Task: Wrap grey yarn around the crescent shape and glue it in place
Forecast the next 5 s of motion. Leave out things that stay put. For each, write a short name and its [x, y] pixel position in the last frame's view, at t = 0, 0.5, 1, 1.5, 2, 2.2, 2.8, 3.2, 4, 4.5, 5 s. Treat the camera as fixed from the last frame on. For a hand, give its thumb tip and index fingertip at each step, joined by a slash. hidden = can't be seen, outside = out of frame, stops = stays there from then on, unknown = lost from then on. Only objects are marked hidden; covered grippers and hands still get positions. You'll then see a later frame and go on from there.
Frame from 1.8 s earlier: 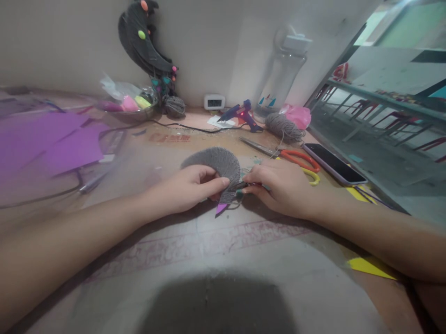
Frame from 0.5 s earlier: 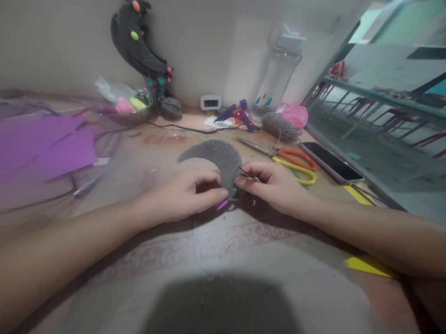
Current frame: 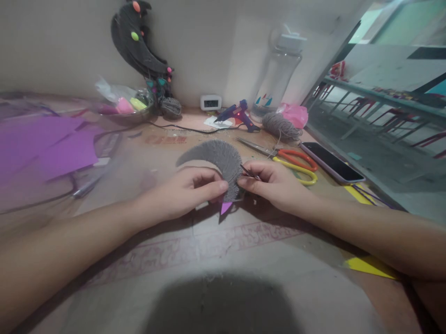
grey yarn-wrapped crescent: [225, 157] [218, 159] [216, 158] [217, 160] [218, 160] [216, 157] [216, 158] [217, 160] [217, 159] [218, 159] [221, 158]
small thread snips: [252, 175] [247, 186] [243, 187] [242, 189] [242, 189] [246, 185] [241, 188] [239, 188] [241, 188] [241, 187] [249, 173]
left hand: [229, 186]/[216, 202] [226, 180]/[214, 198] [226, 178]/[215, 198] [225, 180]/[214, 200] [225, 181]/[214, 200] [225, 178]/[215, 196] [225, 177]/[215, 196] [224, 180]/[215, 198] [226, 178]/[215, 196] [224, 180]/[217, 194] [229, 177]/[219, 192]
right hand: [234, 183]/[241, 189] [243, 188]/[238, 179] [240, 189]/[238, 184] [238, 189]/[237, 187] [238, 190]/[237, 188] [241, 189]/[238, 183] [237, 190]/[237, 184] [235, 190]/[236, 186] [237, 192]/[234, 184] [238, 188]/[237, 183] [231, 178]/[237, 187]

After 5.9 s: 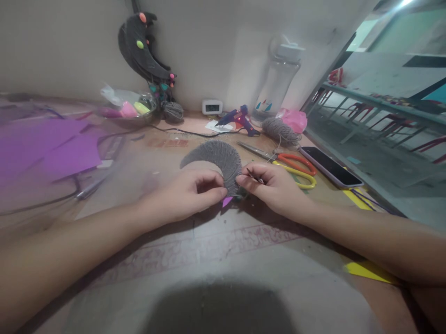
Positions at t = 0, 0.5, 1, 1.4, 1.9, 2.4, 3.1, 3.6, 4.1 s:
grey yarn-wrapped crescent: [226, 157] [225, 160] [219, 160] [224, 164] [216, 164] stops
small thread snips: [254, 178] [253, 176] [247, 184] [250, 174] [245, 188] [242, 188] stops
left hand: [229, 191]/[217, 202] [230, 187]/[218, 201] [225, 180]/[214, 196] [227, 184]/[219, 192] [216, 181]/[212, 189] [217, 182]/[212, 190] [226, 179]/[212, 199] stops
right hand: [235, 178]/[249, 190] [231, 183]/[247, 191] [236, 182]/[234, 178] [230, 183]/[237, 189] [242, 191]/[236, 180] [240, 191]/[237, 184] [236, 192]/[235, 188] [240, 193]/[236, 185] [236, 194]/[234, 187]

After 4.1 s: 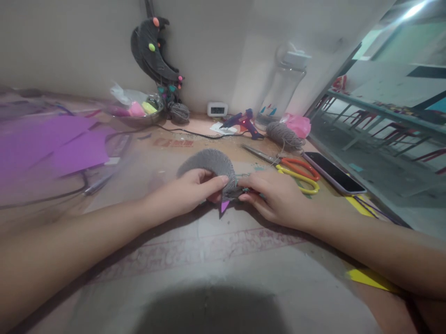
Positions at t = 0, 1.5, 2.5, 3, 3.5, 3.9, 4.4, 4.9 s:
grey yarn-wrapped crescent: [221, 163] [221, 164] [226, 164] [229, 162] [230, 163] [228, 159] stops
small thread snips: [243, 191] [245, 191] [252, 180] [255, 183] [256, 180] [254, 185] [253, 186] [253, 182]
left hand: [230, 178]/[218, 199] [230, 178]/[221, 198] [231, 183]/[220, 199] [234, 193]/[214, 204] [236, 194]/[218, 203] [232, 188]/[210, 200] [235, 191]/[222, 199] [234, 188]/[226, 201]
right hand: [241, 196]/[238, 189] [243, 195]/[239, 189] [238, 185]/[240, 192] [237, 185]/[246, 196] [238, 184]/[245, 194] [237, 189]/[242, 197] [234, 194]/[245, 200] [238, 195]/[239, 198]

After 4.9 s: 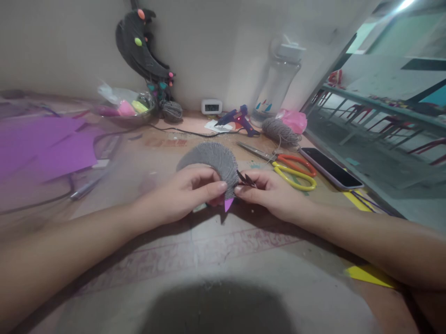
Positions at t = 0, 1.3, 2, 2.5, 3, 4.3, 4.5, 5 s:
small thread snips: [247, 181] [240, 188] stops
right hand: [232, 194]/[234, 197] [238, 191]/[235, 183] stops

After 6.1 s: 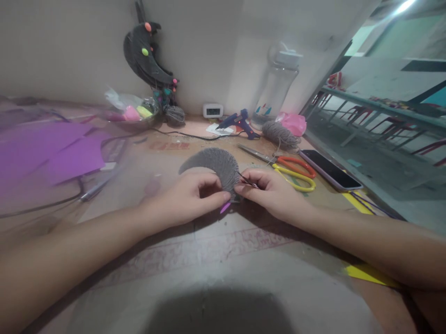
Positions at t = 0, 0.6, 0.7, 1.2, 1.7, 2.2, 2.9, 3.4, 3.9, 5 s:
small thread snips: [249, 182] [250, 175] [250, 175] [249, 177] [249, 179] [243, 191] [241, 192] stops
left hand: [231, 195]/[213, 205] [231, 199]/[218, 205] [232, 200]/[219, 206] [230, 197]/[218, 207] [230, 186]/[219, 203] [229, 183]/[217, 200] [229, 186]/[217, 202] stops
right hand: [232, 189]/[241, 196] [235, 190]/[240, 192] [236, 189]/[242, 192] [233, 191]/[238, 193] [233, 189]/[237, 194] [242, 195]/[237, 187] [239, 196]/[239, 188] [240, 196]/[237, 188] [237, 198]/[237, 189] [236, 201]/[237, 191]

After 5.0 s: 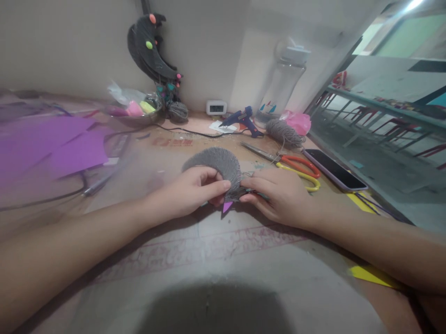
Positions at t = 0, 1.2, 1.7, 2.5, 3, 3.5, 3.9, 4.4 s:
grey yarn-wrapped crescent: [226, 162] [232, 159] [235, 158] [234, 161] [232, 161] [233, 159] [227, 160] [227, 159]
small thread snips: [247, 193] [258, 177] [258, 176] [258, 174] [256, 183] [259, 177] [249, 187] [248, 188]
left hand: [232, 187]/[223, 199] [238, 194]/[221, 202] [231, 193]/[227, 204] [235, 187]/[219, 205] [228, 195]/[217, 205] [232, 198]/[223, 203] [233, 195]/[216, 203] [226, 197]/[212, 201]
right hand: [240, 199]/[241, 189] [242, 182]/[249, 192] [241, 187]/[248, 193] [240, 186]/[250, 192] [239, 187]/[244, 197] [243, 183]/[249, 190] [250, 189]/[245, 182] [248, 189]/[244, 182]

